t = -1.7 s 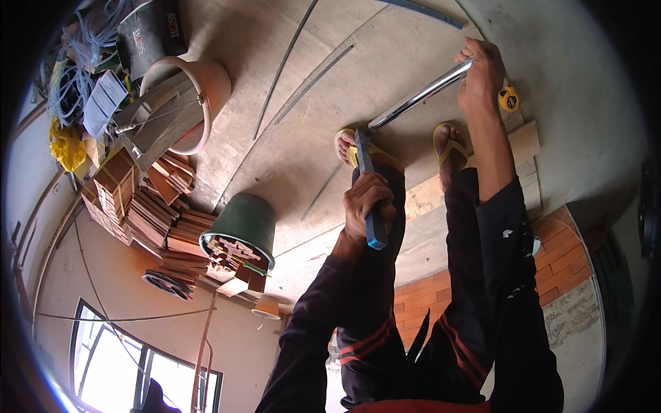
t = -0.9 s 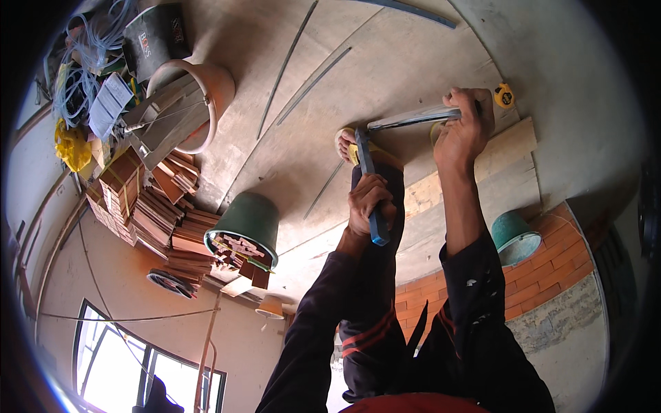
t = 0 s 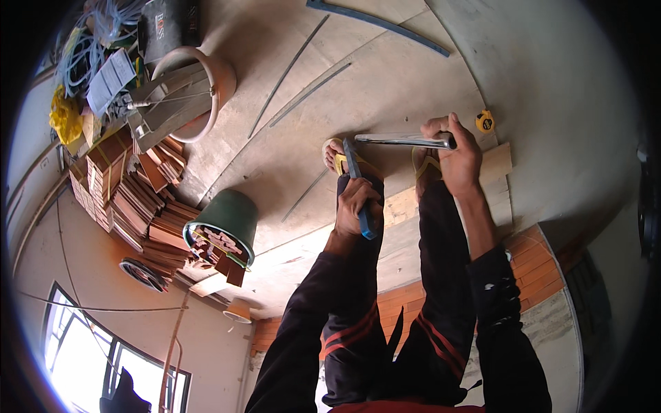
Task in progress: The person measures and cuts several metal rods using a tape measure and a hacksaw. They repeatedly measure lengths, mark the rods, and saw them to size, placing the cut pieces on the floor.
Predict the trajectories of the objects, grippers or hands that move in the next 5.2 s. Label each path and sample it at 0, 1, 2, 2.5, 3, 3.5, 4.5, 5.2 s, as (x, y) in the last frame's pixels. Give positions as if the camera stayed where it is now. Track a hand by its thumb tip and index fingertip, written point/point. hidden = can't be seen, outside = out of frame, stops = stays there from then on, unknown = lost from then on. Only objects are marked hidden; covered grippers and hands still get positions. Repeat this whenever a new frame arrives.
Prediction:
blue rebar bending bar: (356, 180) (346, 186) (343, 188) (350, 188) (350, 186) (342, 187) (325, 182) (315, 179)
chrome metal pipe: (403, 140) (396, 135) (389, 130) (389, 131) (387, 132) (397, 131) (421, 85) (415, 79)
thin steel rod: (310, 188) (310, 188) (310, 188) (310, 188) (310, 188) (310, 188) (310, 188) (320, 178)
left hand: (378, 202)/(375, 198) (362, 195)/(360, 209) (358, 203)/(356, 218) (366, 199)/(365, 214) (366, 196)/(366, 211) (356, 200)/(356, 211) (324, 184)/(330, 176) (247, 240)/(303, 194)
right hand: (453, 120)/(433, 124) (440, 139)/(433, 140) (412, 130)/(418, 130) (413, 128)/(419, 128) (414, 131)/(421, 134) (432, 130)/(427, 132) (476, 117)/(458, 91) (463, 111)/(458, 96)

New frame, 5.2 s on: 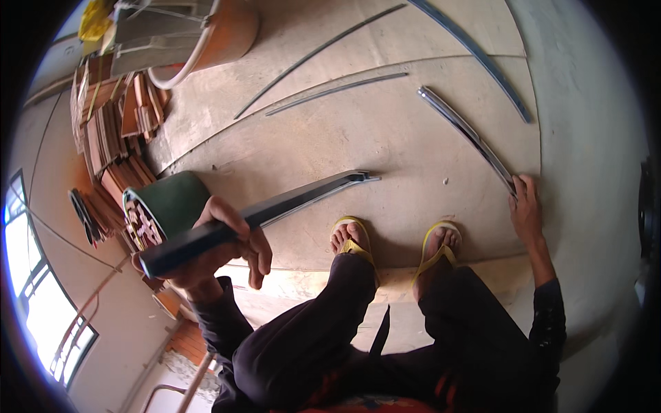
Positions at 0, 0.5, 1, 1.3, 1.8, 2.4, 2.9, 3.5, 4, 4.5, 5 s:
blue rebar bending bar: (279, 206) (281, 221) (301, 219) (309, 227) (351, 234) (372, 242) (389, 225) (353, 236) (357, 234) (372, 230) (351, 237)
chrome metal pipe: (473, 136) (484, 144) stops
thin steel rod: (291, 213) (313, 220) (344, 229) (344, 230) (351, 215) (367, 212) (372, 217) (369, 207) stops
yellow tape measure: hidden (532, 222) (532, 222) (532, 222) (532, 222) (532, 222) (532, 222) (532, 222) (532, 222) (532, 222) (509, 234)
left hand: (125, 255)/(246, 224) (257, 208)/(259, 207) (262, 200)/(261, 187) (280, 205)/(273, 200) (345, 220)/(314, 198) (367, 247)/(333, 226) (346, 245)/(317, 218) (369, 241)/(353, 223) (367, 238)/(353, 223) (356, 251)/(341, 235) (355, 235)/(348, 230)
right hand: (512, 197)/(515, 178) (392, 191)/(392, 182) (436, 168)/(429, 164) (435, 170)/(427, 165) (429, 162)/(426, 157) (423, 167)/(424, 159) (421, 172)/(421, 159) (422, 168)/(423, 154) (444, 169)/(445, 157) (545, 217)/(551, 214) (503, 229)/(512, 212)

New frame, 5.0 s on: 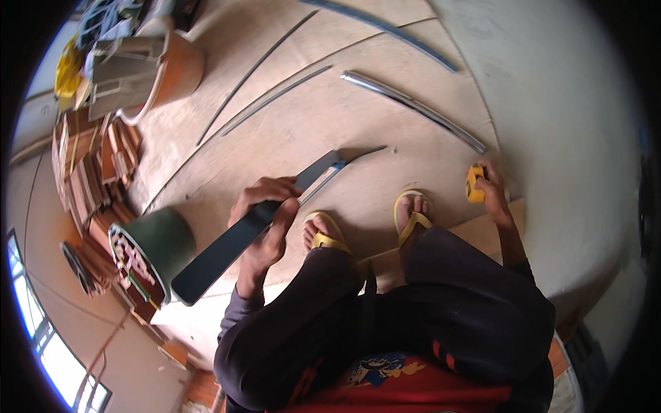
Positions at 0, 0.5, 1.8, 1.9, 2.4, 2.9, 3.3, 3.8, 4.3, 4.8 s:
blue rebar bending bar: (284, 198) (269, 204) (265, 121) (268, 119) (263, 122) stops
thin steel rod: (318, 187) (318, 187) (319, 203) (320, 202) (324, 192) (342, 196) (350, 205) (350, 205) (357, 205) (357, 207)
yellow tape measure: (476, 183) hidden (401, 151) (403, 150) (415, 138) (394, 210) (377, 215) (372, 216) (380, 221) (385, 212)
left hand: (294, 202)/(283, 196) (292, 188)/(279, 184) (245, 103)/(234, 111) (255, 103)/(243, 108) (347, 177)/(348, 168) (370, 184)/(373, 183) (379, 193)/(379, 186) (377, 182)/(382, 192) (384, 186)/(385, 189) (395, 200)/(392, 192)
right hand: (469, 180)/(472, 162) (373, 155)/(373, 153) (397, 169)/(399, 165) (398, 168)/(401, 163) (404, 139)/(401, 128) (404, 183)/(396, 186) (389, 191)/(391, 192) (408, 197)/(411, 190) (405, 186)/(411, 177) (410, 183)/(418, 174)

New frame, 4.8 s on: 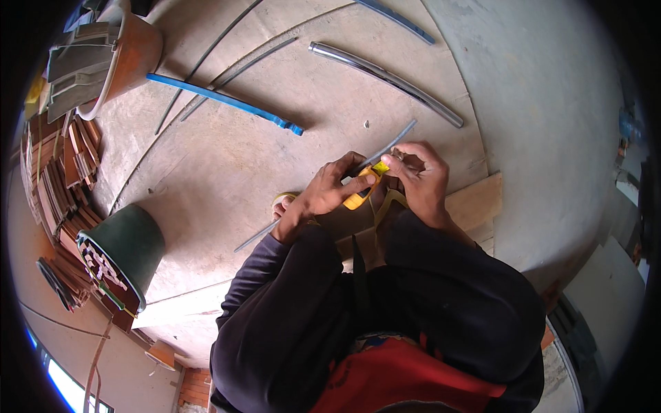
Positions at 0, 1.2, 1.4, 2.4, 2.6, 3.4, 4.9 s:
thin steel rod: (330, 186) (319, 183) (317, 180) (327, 185) (326, 185) (330, 194) (333, 199)
yellow tape measure: (360, 190) (373, 171) (365, 170) (385, 180) (376, 186) (371, 194) (368, 204)
left hand: (371, 177)/(367, 169) (358, 162)/(352, 159) (355, 161)/(350, 157) (364, 167)/(363, 165) (364, 166)/(361, 161) (379, 179)/(367, 170) (381, 171)/(380, 175)
right hand: (387, 158)/(395, 149) (410, 156)/(415, 145) (413, 153)/(417, 140) (416, 140)/(422, 134) (418, 139)/(422, 135) (418, 138)/(423, 134) (436, 152)/(435, 144)

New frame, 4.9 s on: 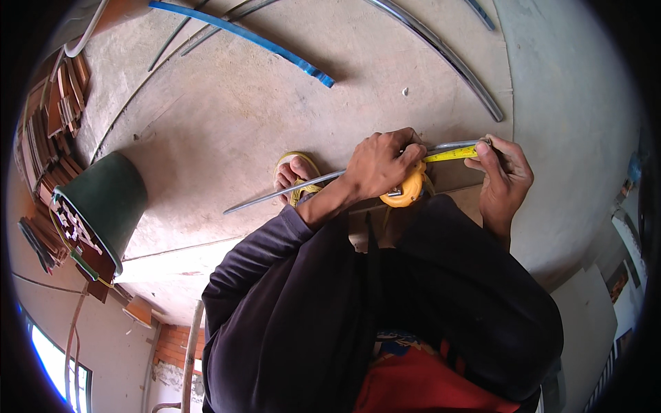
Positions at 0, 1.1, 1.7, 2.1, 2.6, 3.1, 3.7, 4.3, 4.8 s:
blue rebar bending bar: (248, 35) (248, 35) (248, 35) (248, 35) (248, 35) (263, 23) outside (499, 29) (476, 65)
thin steel rod: (356, 169) (355, 165) (361, 146) (312, 142) (267, 188) (265, 219) (266, 200) (295, 151) (298, 157)
yellow tape measure: (404, 186) (400, 181) (399, 164) (453, 143) (478, 139) stops
left hand: (418, 148)/(412, 152) (417, 146)/(412, 149) (408, 121)/(401, 125) (361, 99)/(359, 109) (320, 138)/(315, 144) (308, 166)/(303, 171) (321, 158)/(313, 160) (367, 115)/(353, 116) (367, 115)/(353, 116)
right hand: (485, 144)/(485, 135) (476, 148)/(482, 141) (390, 181)/(411, 138) (454, 153)/(464, 120) (480, 89)/(476, 60) (227, 16)/outside outside unknown

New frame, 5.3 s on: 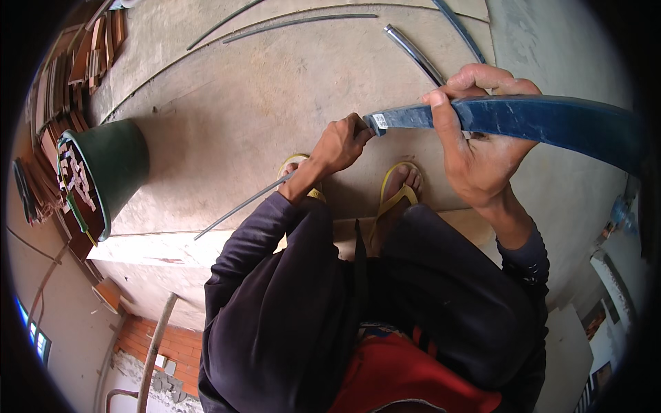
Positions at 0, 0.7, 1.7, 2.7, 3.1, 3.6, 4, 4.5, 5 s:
blue rebar bending bar: (454, 114) (449, 124) (422, 147) (373, 151) (349, 139) (349, 131) (362, 132) (333, 140) (335, 151)
chrome metal pipe: (429, 68) (429, 68) (429, 68) (429, 68) (429, 68) (429, 68) (429, 68) (434, 86) (494, 89)
thin steel rod: (299, 171) (297, 158) (299, 148) (384, 111) (397, 113) (401, 113) (384, 126) (377, 127) (403, 112)
left hand: (372, 132)/(359, 134) (369, 123)/(360, 125) (361, 124)/(358, 118) (352, 137)/(356, 126) (363, 142)/(369, 129) (362, 142)/(368, 127) (369, 138)/(373, 119) (358, 130)/(376, 108) (358, 136)/(370, 119)
right hand: (440, 94)/(475, 76) (429, 112)/(457, 98) (399, 134)/(432, 125) (357, 170)/(379, 139) (347, 171)/(385, 139) (337, 167)/(373, 132) (360, 170)/(403, 125) (459, 133)/(470, 121) (523, 137)/(523, 126)

